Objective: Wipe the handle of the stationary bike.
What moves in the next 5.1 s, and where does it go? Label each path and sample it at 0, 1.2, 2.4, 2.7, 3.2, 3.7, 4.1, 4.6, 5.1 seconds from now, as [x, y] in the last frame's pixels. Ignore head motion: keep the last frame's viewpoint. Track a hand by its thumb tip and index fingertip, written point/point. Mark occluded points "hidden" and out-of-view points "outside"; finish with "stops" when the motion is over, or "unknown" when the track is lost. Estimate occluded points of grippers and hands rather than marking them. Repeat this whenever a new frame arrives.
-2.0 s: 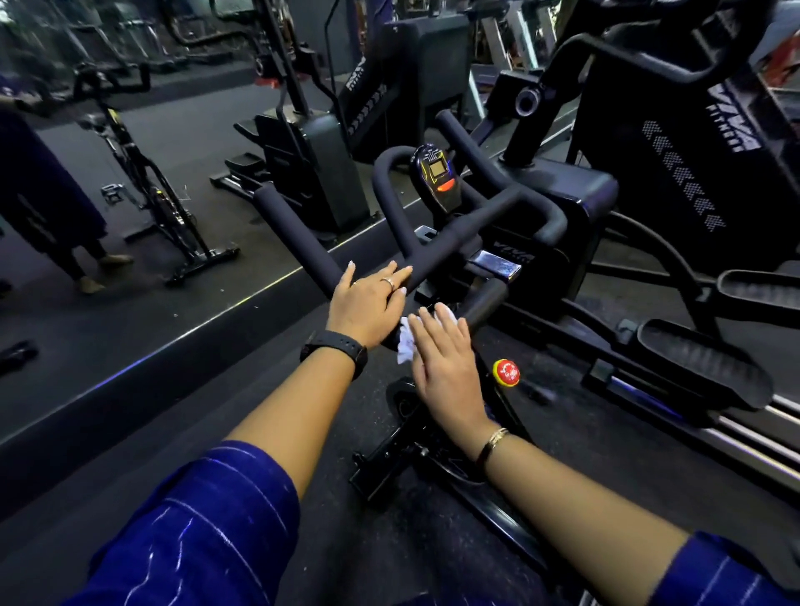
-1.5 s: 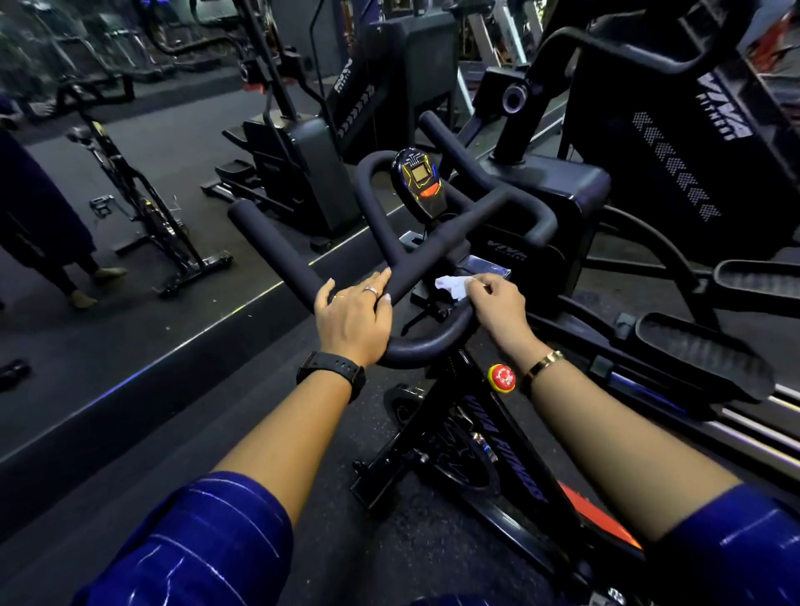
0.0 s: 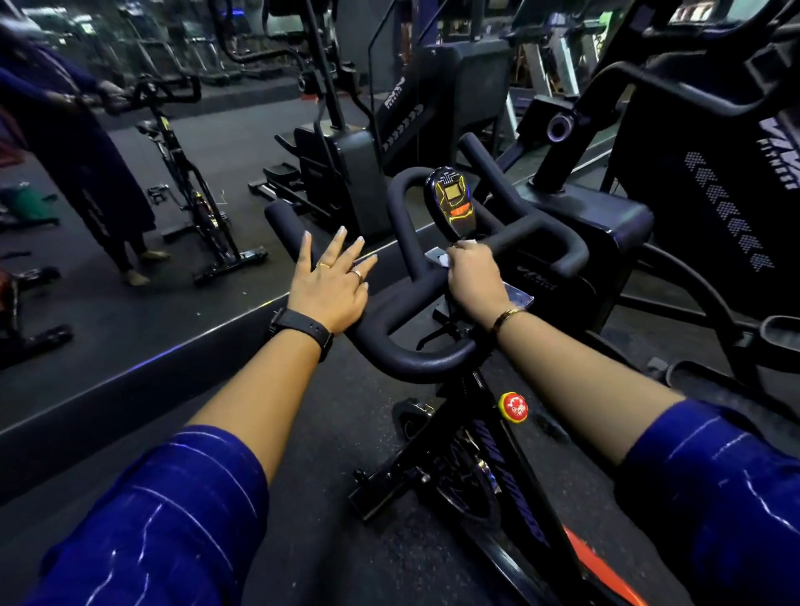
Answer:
small white wipe: [445, 259] [398, 340] [381, 312] [424, 270] [415, 291] [432, 268] [376, 294] [391, 226] [389, 171]
left hand: [365, 273]/[372, 243] [365, 267]/[369, 249] [347, 271]/[317, 227] [349, 270]/[305, 230] [349, 272]/[315, 229] [346, 272]/[310, 226] [346, 261]/[304, 222] [339, 242]/[294, 201] [335, 243]/[287, 199]
right hand: [456, 269]/[450, 273] [397, 380]/[384, 355] [391, 316]/[386, 304] [427, 273]/[427, 270] [424, 292]/[425, 286] [445, 268]/[440, 268] [382, 293]/[371, 288] [395, 228]/[398, 231] [387, 175]/[389, 177]

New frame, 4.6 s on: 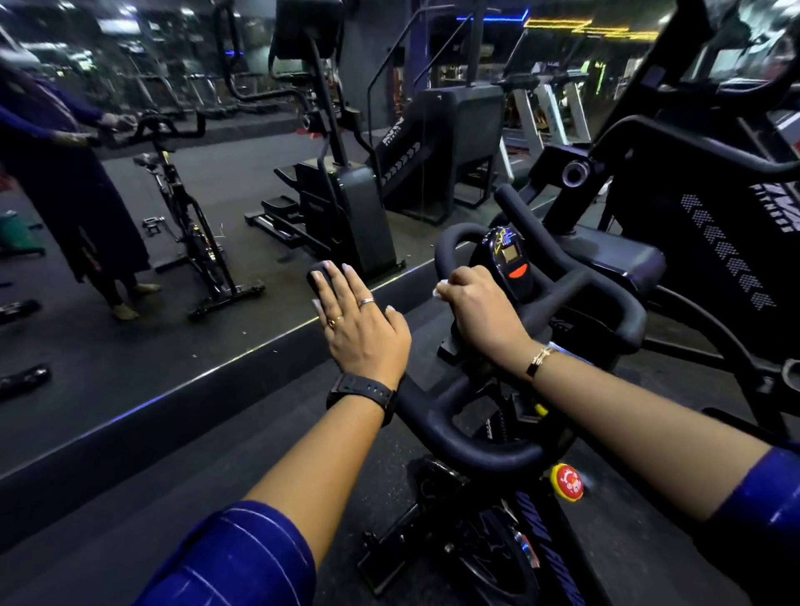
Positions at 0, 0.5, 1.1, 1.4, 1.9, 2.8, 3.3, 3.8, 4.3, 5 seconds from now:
small white wipe: [440, 290] [435, 230] [457, 325] [428, 266] [465, 298] [484, 329] [490, 331] [454, 426] [410, 414] [318, 266]
left hand: [384, 309]/[336, 265] [379, 309]/[328, 263] [380, 310]/[335, 263] [378, 314]/[334, 263] [375, 314]/[342, 264] [369, 310]/[352, 272] [373, 311]/[357, 273] [384, 313]/[378, 275] [320, 272]/[331, 248] [254, 252]/[300, 252]
right hand: [446, 293]/[448, 295] [434, 235]/[433, 236] [461, 329]/[461, 330] [444, 289]/[441, 294] [472, 300]/[464, 295] [499, 348]/[488, 342] [500, 343]/[491, 338] [454, 445]/[464, 396] [430, 417]/[436, 383] [310, 264]/[316, 277]

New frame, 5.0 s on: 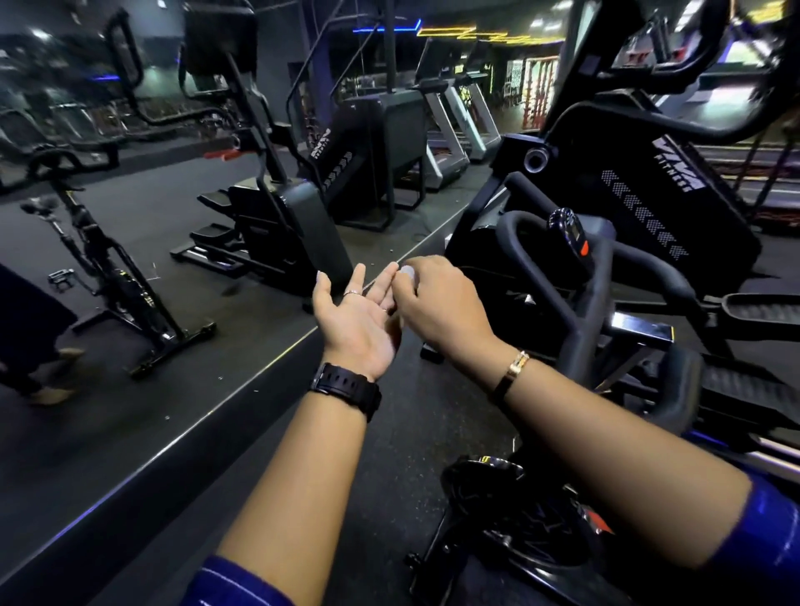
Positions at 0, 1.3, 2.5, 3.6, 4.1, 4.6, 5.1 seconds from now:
small white wipe: [408, 272] [466, 330] [503, 359] [492, 350] [469, 334] [466, 320] [507, 347]
left hand: [329, 270]/[364, 264] [420, 262]/[420, 239] [441, 280]/[439, 238] [439, 281]/[438, 234] [440, 281]/[435, 231] [445, 283]/[438, 234] [466, 304]/[455, 257]
right hand: [402, 272]/[403, 285] [487, 343]/[477, 316] [536, 394]/[525, 368] [528, 401]/[510, 364] [498, 394]/[474, 351] [470, 327]/[470, 292] [571, 390]/[553, 370]

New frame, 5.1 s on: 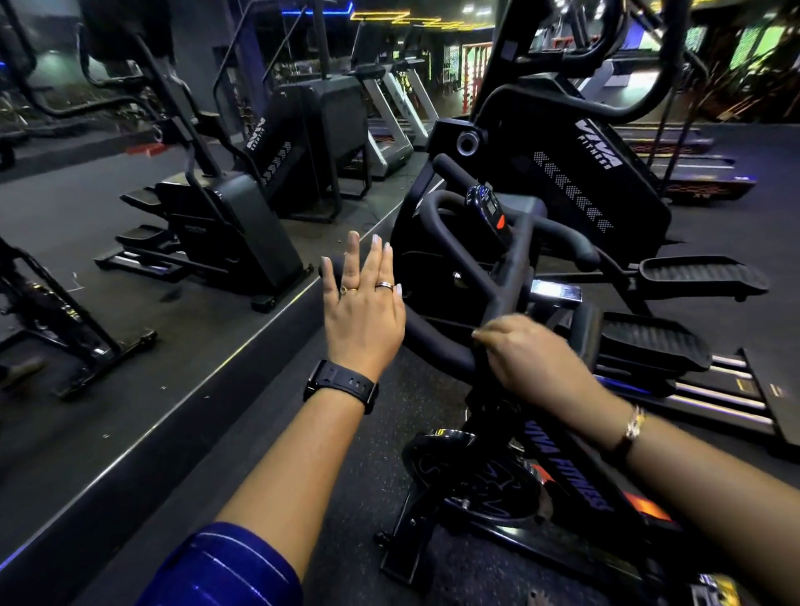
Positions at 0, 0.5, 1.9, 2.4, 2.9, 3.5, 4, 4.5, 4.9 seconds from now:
small white wipe: [434, 321] [471, 341] [494, 522] outside hidden hidden hidden hidden hidden
left hand: [392, 284]/[379, 240] [397, 290]/[383, 249] [419, 584]/[374, 529] unknown
right hand: [494, 354]/[479, 338] [473, 374]/[470, 341] [500, 530]/[473, 508] outside unknown

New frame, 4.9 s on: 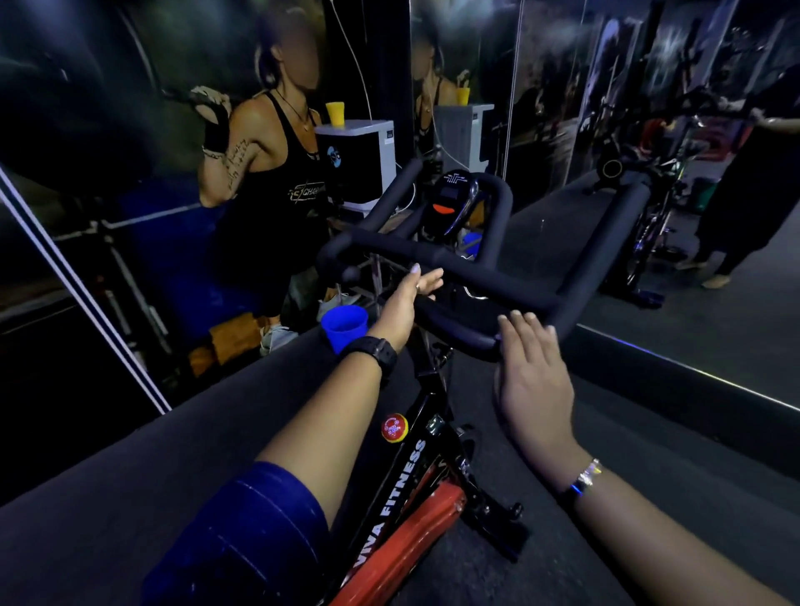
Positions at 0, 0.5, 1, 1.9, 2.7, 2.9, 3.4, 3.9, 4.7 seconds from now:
small white wipe: [472, 309] [534, 335] [543, 316] [586, 246] [549, 305] [585, 248] [589, 254] [567, 270] [593, 219]
left hand: [417, 274]/[441, 277] [472, 294]/[470, 258] [518, 298]/[524, 270] [528, 286]/[535, 260] [523, 284]/[529, 261] [523, 287]/[530, 259] [540, 297]/[530, 258] [544, 301]/[537, 260] [544, 304]/[537, 263]
right hand: [505, 350]/[504, 320] [535, 351]/[523, 318] [562, 319]/[549, 302] [598, 257]/[589, 239] [565, 326]/[555, 299] [597, 262]/[591, 248] [606, 249]/[604, 246] [576, 278]/[573, 280] [604, 228]/[594, 220]

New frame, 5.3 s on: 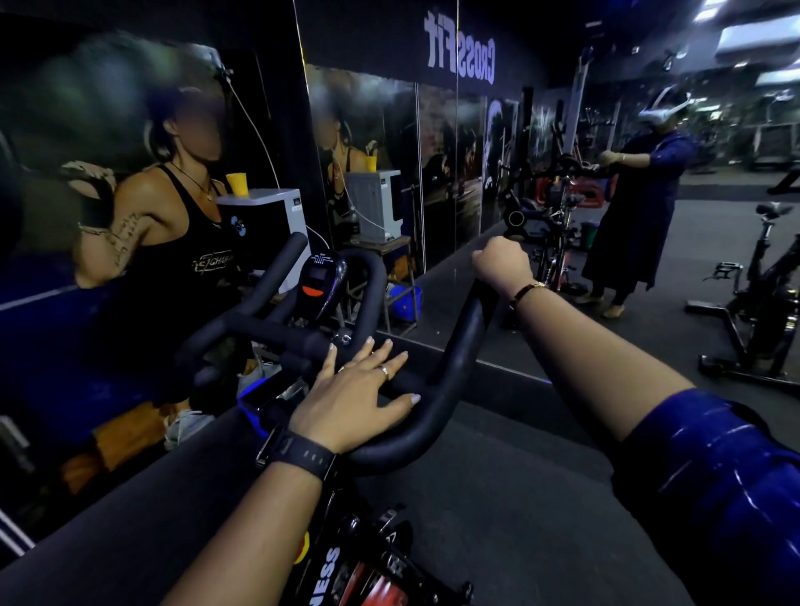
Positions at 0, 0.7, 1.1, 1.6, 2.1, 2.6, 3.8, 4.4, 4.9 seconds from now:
small white wipe: [452, 321] [440, 360] [321, 337] [364, 383] [309, 362] [362, 353] [367, 342] [368, 260] [357, 311]
left hand: [417, 390]/[407, 343] [338, 358]/[345, 322] [307, 350]/[311, 310] [317, 361]/[301, 309] [318, 368]/[305, 311] [319, 368]/[305, 311] [326, 334]/[312, 278] [341, 293]/[334, 246] [340, 292]/[332, 247]
right hand: [485, 254]/[489, 259] [452, 379]/[429, 351] [314, 334]/[304, 332] [353, 379]/[364, 380] [306, 361]/[318, 364] [372, 346]/[362, 342] [373, 356]/[367, 344] [362, 252]/[380, 260] [350, 318]/[358, 316]

